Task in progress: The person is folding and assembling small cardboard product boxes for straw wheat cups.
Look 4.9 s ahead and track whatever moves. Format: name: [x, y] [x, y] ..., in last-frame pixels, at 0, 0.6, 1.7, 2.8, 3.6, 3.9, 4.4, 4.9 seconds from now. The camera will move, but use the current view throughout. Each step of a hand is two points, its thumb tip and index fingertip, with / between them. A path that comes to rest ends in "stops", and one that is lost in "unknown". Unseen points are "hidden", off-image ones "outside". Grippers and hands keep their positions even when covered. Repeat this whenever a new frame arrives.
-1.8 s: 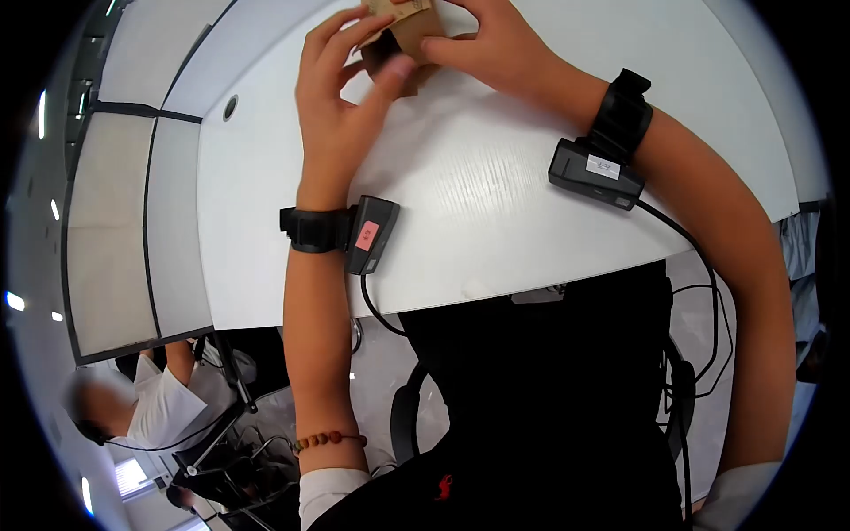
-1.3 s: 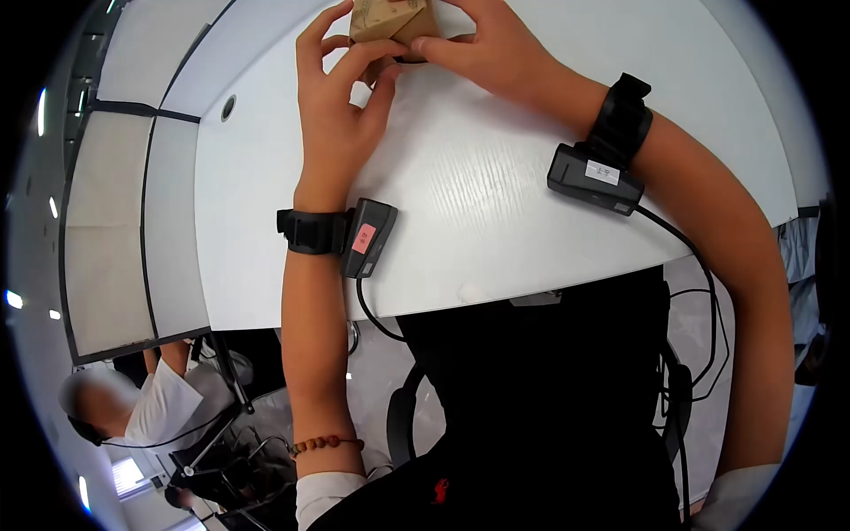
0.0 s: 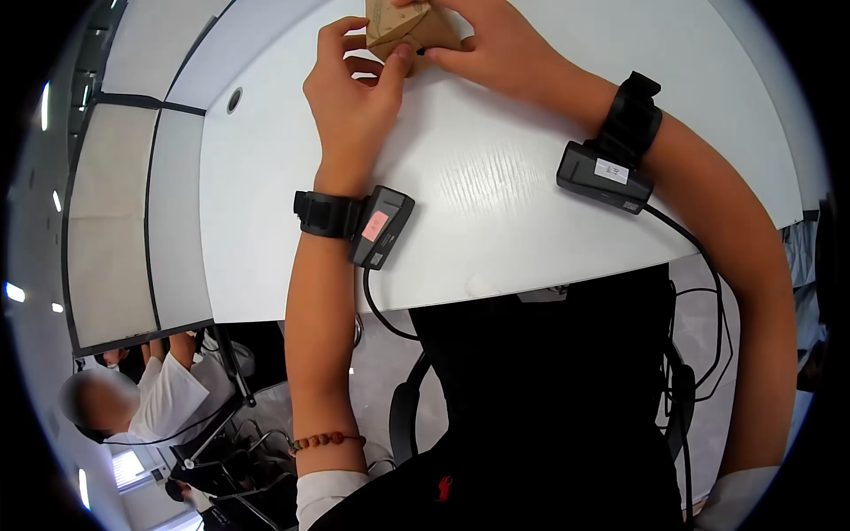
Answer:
small brown cardboard cup box: [409, 27] [404, 12] [334, 13] [47, 213] hidden hidden hidden hidden
brown and green cardboard cup box: hidden hidden hidden [208, 155] outside outside [296, 143] [396, 20]
left hand: [406, 48]/[368, 23] [411, 49]/[370, 22] [337, 68]/[282, 55] [76, 217]/[41, 259] outside [409, 5]/outside [170, 177]/[155, 153] [392, 37]/[350, 18]
right hand: [431, 52]/outside [442, 37]/outside [437, 43]/[421, 37] [433, 51]/[426, 52] [415, 31]/outside [418, 35]/outside [414, 62]/[389, 18] [420, 22]/outside

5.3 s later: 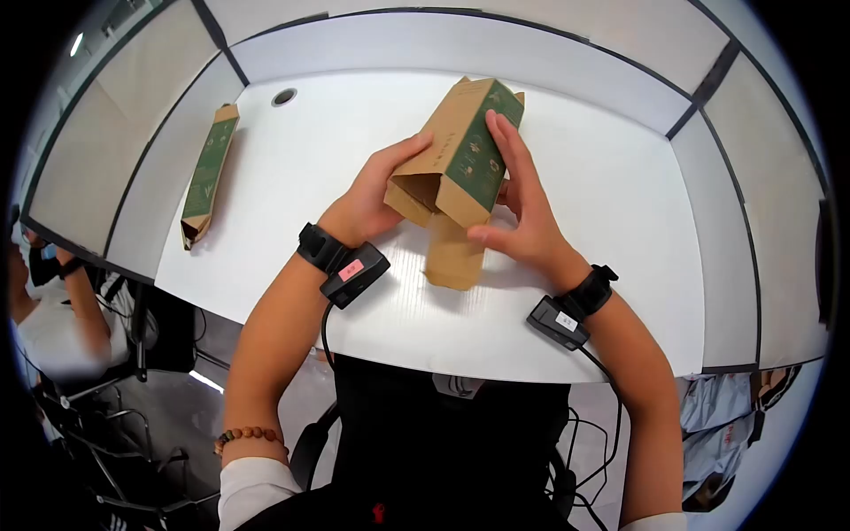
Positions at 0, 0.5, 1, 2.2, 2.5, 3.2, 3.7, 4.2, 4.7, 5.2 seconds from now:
brown and green cardboard cup box: [458, 159] [509, 222] [454, 204] [417, 172] [477, 141] [457, 157] [457, 146] [468, 146] [481, 174] [461, 160]
brown and green cardboard cup box: hidden hidden [425, 392] [287, 195] [286, 185] stops
left hand: [429, 135]/[456, 140] [464, 152]/[455, 81] [452, 168]/[459, 124] [349, 171]/[318, 123] [481, 168]/[469, 122] [443, 187]/[459, 125] [463, 175]/[467, 151] [461, 156]/[481, 120] [464, 188]/[461, 157] [454, 184]/[455, 142]
right hand: [468, 233]/[500, 114] [482, 182]/[513, 110] [507, 174]/[487, 136] [469, 194]/[474, 144] [481, 194]/[486, 138] [489, 200]/[490, 135] [497, 190]/[493, 173] [481, 214]/[475, 204] [490, 187]/[495, 147] [509, 185]/[521, 153]

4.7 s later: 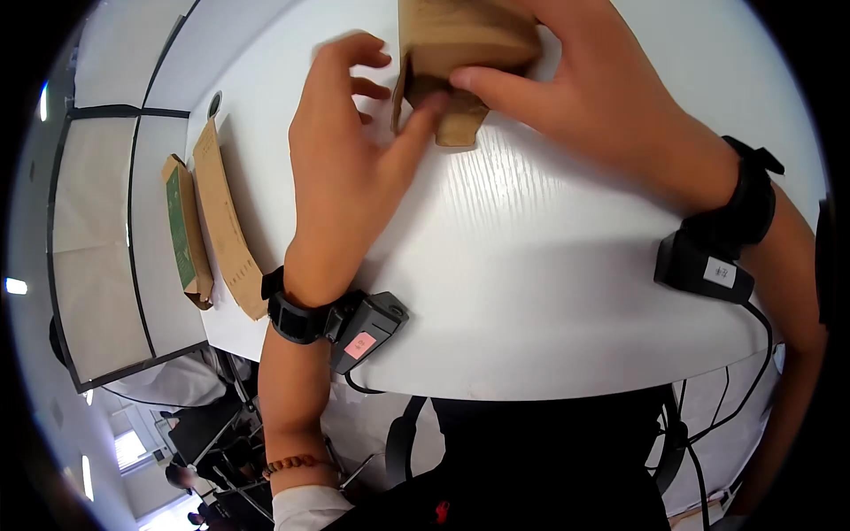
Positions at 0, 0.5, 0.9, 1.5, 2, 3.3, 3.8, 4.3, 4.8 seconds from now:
brown and green cardboard cup box: [462, 56] [417, 51] [437, 49] [427, 53] [409, 44] [190, 151] stops
brown and green cardboard cup box: [226, 222] [226, 222] [226, 222] [226, 222] [226, 222] [408, 135] [461, 63] [384, 82] [364, 12]
left hand: [428, 97]/[388, 52] [398, 105]/[354, 40] [427, 90]/[373, 18] [443, 109]/[369, 26] [440, 75]/[366, 15] [376, 141]/[345, 81] outside [293, 50]/[345, 17] [399, 77]/outside
right hand: [462, 77]/[404, 2] [493, 58]/outside [484, 69]/outside [492, 88]/[414, 20] [490, 92]/[413, 13] [447, 69]/outside [480, 26]/outside [494, 164]/[382, 24] [462, 91]/outside

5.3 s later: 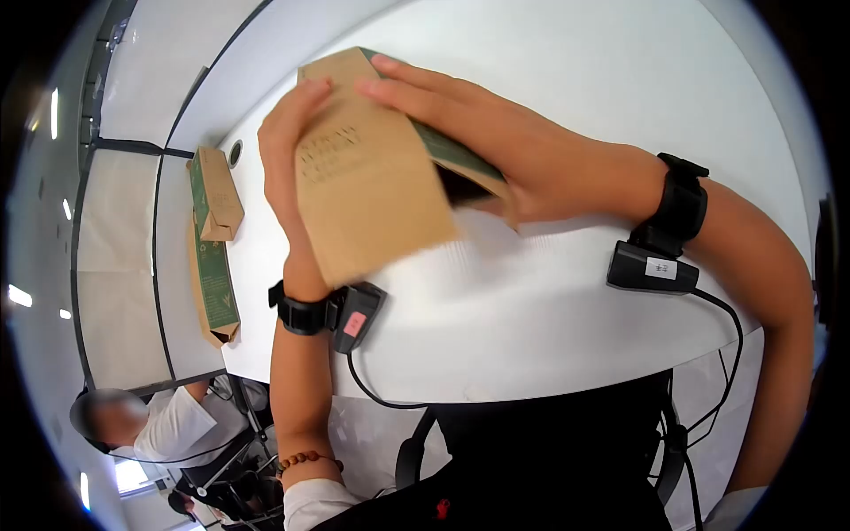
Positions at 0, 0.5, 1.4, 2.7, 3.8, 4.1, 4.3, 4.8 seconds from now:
brown and green cardboard cup box: [379, 166] [379, 106] [420, 102] [425, 93] [437, 87] [426, 98] [423, 97] [435, 70]
left hand: [379, 148]/[316, 88] [434, 184]/[329, 58] [390, 161]/[399, 118] [430, 128]/[418, 117] [440, 152]/[453, 116] [422, 123]/[394, 79] [413, 109]/[386, 69] [431, 112]/[409, 61]
right hand: [443, 210]/[363, 96] [444, 202]/[388, 91] [468, 129]/[432, 81] [478, 93]/[463, 77] [492, 83]/[489, 68] [468, 114]/[430, 77] [467, 121]/[416, 60] [465, 82]/[436, 42]

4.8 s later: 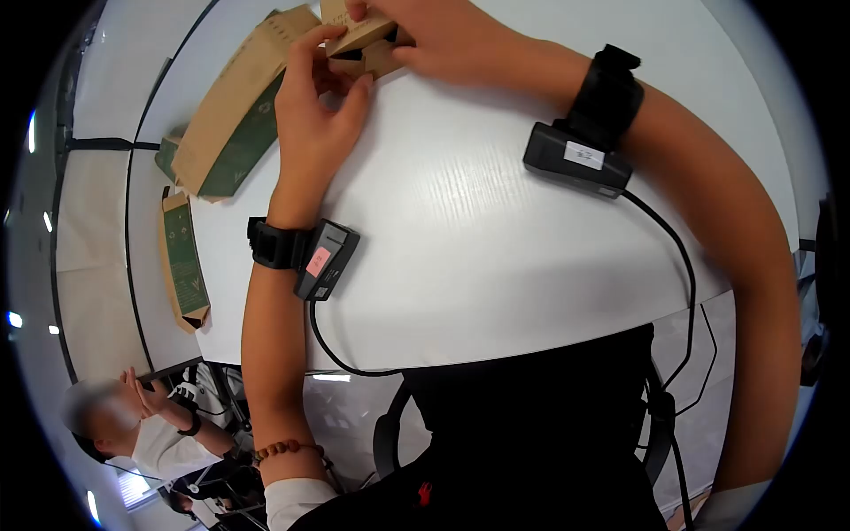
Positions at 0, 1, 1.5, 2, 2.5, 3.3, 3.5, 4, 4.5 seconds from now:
brown and green cardboard cup box: [183, 259] [183, 259] [183, 259] [159, 285] [439, 48] [392, 99] [382, 106] [315, 79] [381, 67]
brown and green cardboard cup box: [359, 33] [103, 210] hidden hidden hidden hidden hidden hidden hidden
left hand: [368, 77]/[344, 30] [119, 245]/[94, 263] [149, 204]/[127, 209] [154, 307]/[149, 315] [354, 9]/[437, 27] [315, 52]/[351, 26] [331, 55]/[307, 22] [328, 86]/[281, 42] [377, 96]/[342, 25]
right hand: [399, 44]/[367, 10] [386, 33]/[374, 2] [386, 29]/[379, 12] [382, 39]/[371, 3] outside [313, 6]/[368, 36] [329, 48]/[332, 26] [361, 81]/outside [409, 78]/[361, 5]

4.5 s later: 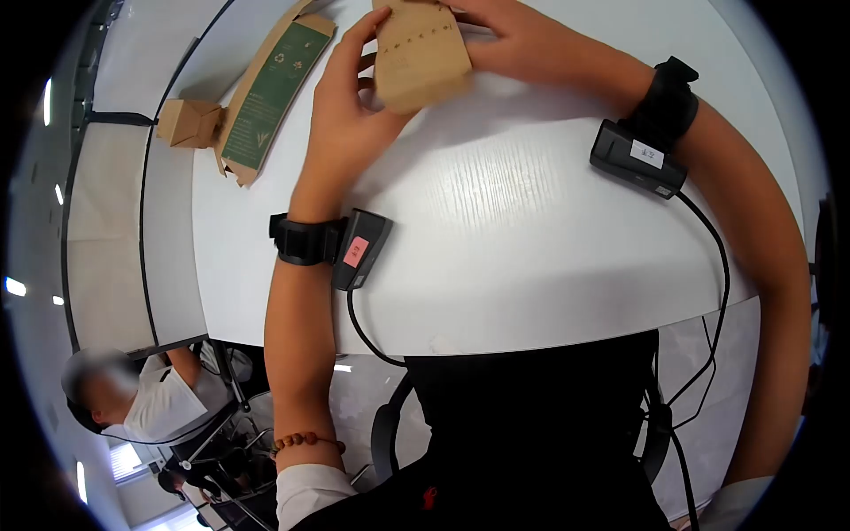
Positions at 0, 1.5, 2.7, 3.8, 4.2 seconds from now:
brown and green cardboard cup box: [420, 53] [386, 45] [383, 45] [336, 7] [334, 2]
left hand: [412, 82]/[382, 9] [423, 79]/outside [342, 47]/outside [382, 54]/[363, 32] [389, 31]/[355, 9]
right hand: [446, 67]/outside [416, 80]/outside [443, 36]/[413, 27] [435, 20]/[427, 14] [438, 28]/[432, 22]

